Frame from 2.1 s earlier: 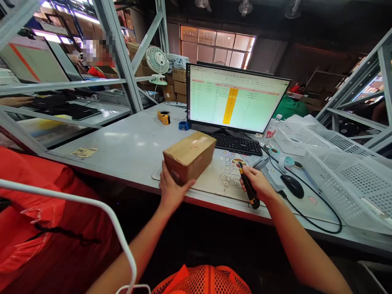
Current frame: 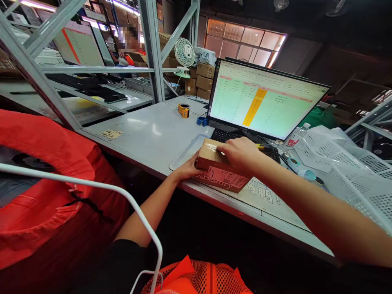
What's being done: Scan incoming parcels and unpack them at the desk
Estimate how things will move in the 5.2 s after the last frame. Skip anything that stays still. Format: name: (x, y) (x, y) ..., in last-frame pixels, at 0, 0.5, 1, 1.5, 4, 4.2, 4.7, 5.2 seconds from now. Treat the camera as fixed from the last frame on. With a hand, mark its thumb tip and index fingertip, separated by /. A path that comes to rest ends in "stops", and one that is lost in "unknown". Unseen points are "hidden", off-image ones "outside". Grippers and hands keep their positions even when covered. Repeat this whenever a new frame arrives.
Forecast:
brown cardboard box: (222, 167) (230, 166) (228, 168) (227, 167) hidden hidden hidden hidden
yellow and black utility knife: (257, 147) (264, 178) (266, 188) stops
pink and white product box: hidden hidden hidden hidden hidden (227, 159) (234, 166) (240, 195)
grey barcode scanner: (285, 182) (285, 182) (285, 182) (285, 182) (285, 182) (285, 182) (280, 178) (299, 168)
left hand: (209, 173)/(208, 148) (223, 166)/(223, 149) (229, 166)/(225, 159) (234, 154)/(227, 156) unknown
right hand: (229, 155)/(224, 155) (265, 184)/(264, 175) (230, 154)/(231, 148) (235, 138)/(238, 148) outside (320, 206)/(322, 197) (275, 183)/(282, 181) (299, 182)/(303, 179)

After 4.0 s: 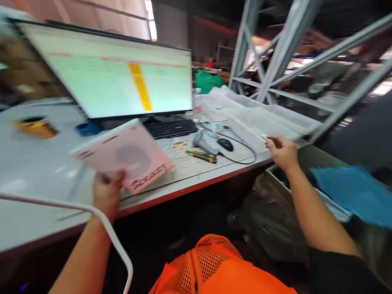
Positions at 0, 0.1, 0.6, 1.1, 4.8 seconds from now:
pink and white product box: hidden (131, 160) (150, 160) (168, 181) hidden
grey barcode scanner: (206, 143) (206, 143) (201, 143) (189, 130) (205, 147)
right hand: (268, 142)/(267, 138) (223, 147)/(223, 140) (199, 149)/(203, 144) (191, 141)/(196, 136) (221, 145)/(219, 141)

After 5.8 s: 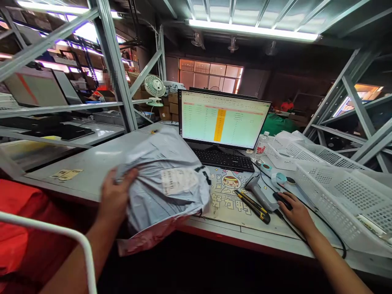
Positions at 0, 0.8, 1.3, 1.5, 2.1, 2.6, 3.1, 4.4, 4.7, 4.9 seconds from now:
yellow and black utility knife: (253, 206) (253, 206) (253, 206) (253, 206) (253, 206) (253, 206) (253, 206) (195, 192) (206, 184) (222, 185)
grey barcode scanner: (260, 192) (258, 188) (253, 174) (238, 185) (252, 180) hidden hidden (256, 190) stops
grey plastic mailer with red print: (164, 186) (193, 175) (192, 204) (192, 205) (191, 206) (189, 206) (191, 207) hidden hidden (162, 197)
left hand: (139, 167)/(134, 167) (182, 169)/(173, 156) (205, 208)/(202, 184) (206, 217)/(202, 187) (205, 216)/(202, 188) stops
right hand: (279, 201)/(277, 194) (257, 194)/(261, 184) (249, 181)/(255, 188) (238, 197)/(242, 199) (248, 184)/(255, 184) (241, 166)/(242, 163) (236, 170)/(236, 164) (196, 195)/(188, 186) (207, 187)/(201, 179) (224, 187)/(219, 179)

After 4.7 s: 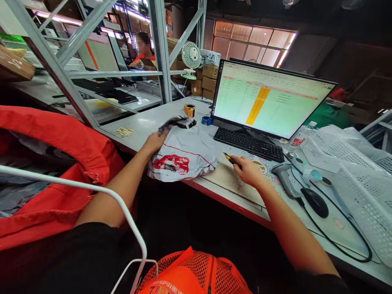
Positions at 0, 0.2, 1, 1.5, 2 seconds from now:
yellow and black utility knife: (235, 163) (249, 167) (262, 179) stops
grey plastic mailer with red print: hidden (193, 164) (198, 168) (202, 168) (199, 170)
right hand: (235, 166)/(230, 157) (250, 170)/(245, 162) (204, 168)/(201, 167) (204, 169)/(205, 158) (201, 174)/(205, 176)

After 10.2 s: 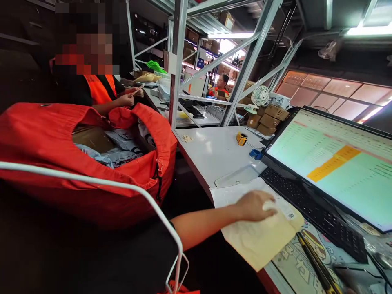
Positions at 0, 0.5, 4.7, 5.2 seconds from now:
grey barcode scanner: (358, 279) (358, 279) (344, 263) (360, 271)
left hand: (276, 215)/(272, 202) (261, 207)/(258, 199) unknown

